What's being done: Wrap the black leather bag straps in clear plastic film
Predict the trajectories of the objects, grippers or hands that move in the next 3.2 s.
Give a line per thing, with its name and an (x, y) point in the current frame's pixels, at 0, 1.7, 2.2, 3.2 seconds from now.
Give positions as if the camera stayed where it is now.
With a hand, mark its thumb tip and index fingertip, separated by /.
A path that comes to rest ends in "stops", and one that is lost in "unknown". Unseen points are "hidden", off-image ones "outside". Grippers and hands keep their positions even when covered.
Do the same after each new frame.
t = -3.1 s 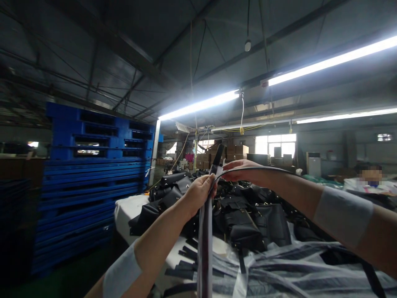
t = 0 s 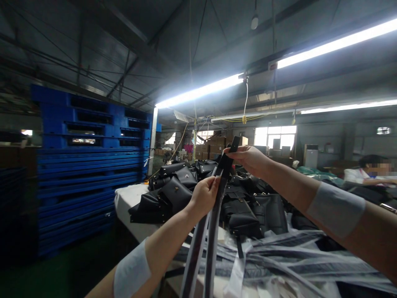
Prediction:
pair of film-wrapped black straps: (207, 236) hidden (290, 256) (285, 259)
clear plastic film sleeve: (236, 275) (236, 275) (236, 275) (235, 266)

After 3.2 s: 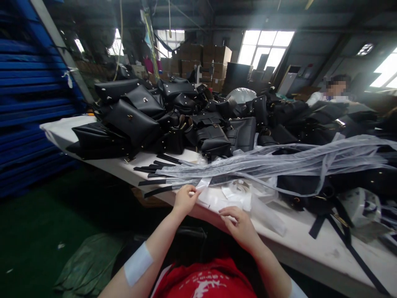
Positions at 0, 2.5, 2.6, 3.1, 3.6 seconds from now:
clear plastic film sleeve: (202, 185) (183, 234) (188, 230) (191, 200) (168, 221)
left hand: (200, 192)/(197, 195) (156, 223)/(158, 229) (192, 206)/(191, 216) (183, 206)/(178, 213) unknown
right hand: (224, 217)/(219, 218) (185, 210)/(178, 220) (185, 213)/(180, 221) (204, 174)/(203, 178) (202, 170)/(205, 171)

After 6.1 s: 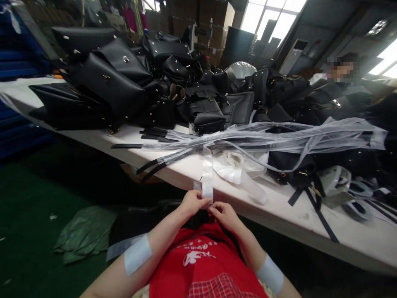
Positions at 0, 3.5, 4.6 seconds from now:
clear plastic film sleeve: (197, 187) (86, 267) (114, 214)
clear plastic film sleeve: (207, 175) (152, 211) (100, 206)
left hand: (212, 199)/(208, 203) (84, 249)/(79, 246) (133, 215)/(141, 223)
right hand: (208, 208)/(209, 214) (182, 166)/(178, 170) (173, 145)/(176, 137)

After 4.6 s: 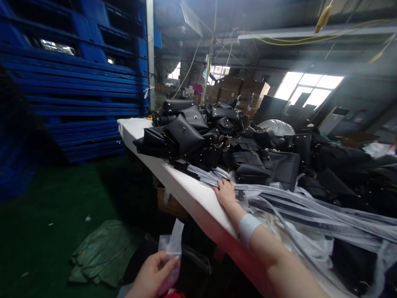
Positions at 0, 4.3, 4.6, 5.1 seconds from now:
clear plastic film sleeve: (164, 245) hidden (181, 269) (200, 296)
clear plastic film sleeve: (176, 236) hidden (191, 286) outside
pair of black leather straps: hidden (208, 197) (227, 203) (229, 216)
right hand: (216, 186)/(219, 179) (225, 201)/(225, 195) (212, 227)/(213, 227) (210, 285)/(212, 287)

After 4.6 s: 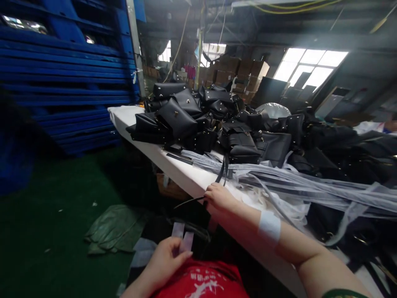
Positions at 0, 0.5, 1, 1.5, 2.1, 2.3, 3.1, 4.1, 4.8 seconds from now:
clear plastic film sleeve: (178, 231) (192, 246) (174, 229) (170, 225) (178, 226) (180, 220) (163, 217) (158, 233) (166, 241)
clear plastic film sleeve: (187, 243) (200, 269) (184, 243) (178, 240) (183, 243) (185, 239) (142, 271) (155, 262) (148, 282)
pair of black leather straps: (218, 180) (216, 186) (210, 194) (213, 195) (215, 193) (207, 198) (196, 195) (199, 192) (202, 200)
left hand: (191, 251)/(183, 260) (202, 276)/(194, 288) (185, 252)/(181, 258) (180, 248)/(180, 253) (186, 236)/(184, 252) (189, 228)/(188, 244) (168, 217)/(170, 230) (163, 248)/(168, 259) (168, 251)/(167, 267)
right hand: (205, 199)/(206, 200) (199, 236)/(201, 237) (191, 217)/(184, 222) (209, 206)/(203, 210) (207, 202)/(195, 206) (197, 211)/(189, 208) (195, 222)/(197, 214) (190, 192)/(189, 198) (175, 215)/(168, 226)

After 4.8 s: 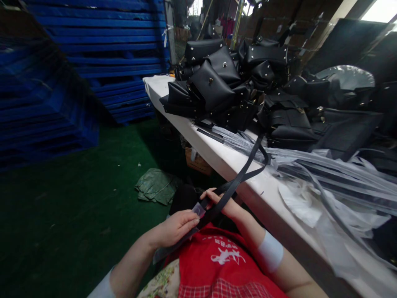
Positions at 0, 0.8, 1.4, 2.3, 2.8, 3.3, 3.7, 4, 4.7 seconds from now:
clear plastic film sleeve: (197, 211) (204, 204) (197, 199) (199, 197) (203, 200) (204, 198) (201, 196) (201, 193) (207, 195)
clear plastic film sleeve: (183, 240) (188, 234) (194, 217) (200, 215) (202, 218) (204, 216) (203, 212) (204, 210) (207, 213)
pair of black leather straps: (236, 182) (234, 181) (229, 176) (230, 176) (226, 180) (232, 172) (229, 173) (219, 184) (226, 179)
left hand: (200, 221)/(198, 232) (207, 210)/(202, 223) (201, 206)/(200, 216) (204, 203)/(202, 215) (208, 204)/(207, 216) (211, 201)/(208, 214) (209, 200)/(207, 213) (210, 197)/(209, 210) (213, 198)/(211, 213)
right hand: (207, 191)/(199, 198) (220, 179)/(209, 182) (229, 186)/(220, 183) (219, 179)/(208, 181) (213, 185)/(204, 186) (220, 176)/(210, 178) (215, 177)/(205, 179) (207, 186)/(196, 190) (219, 177)/(211, 176)

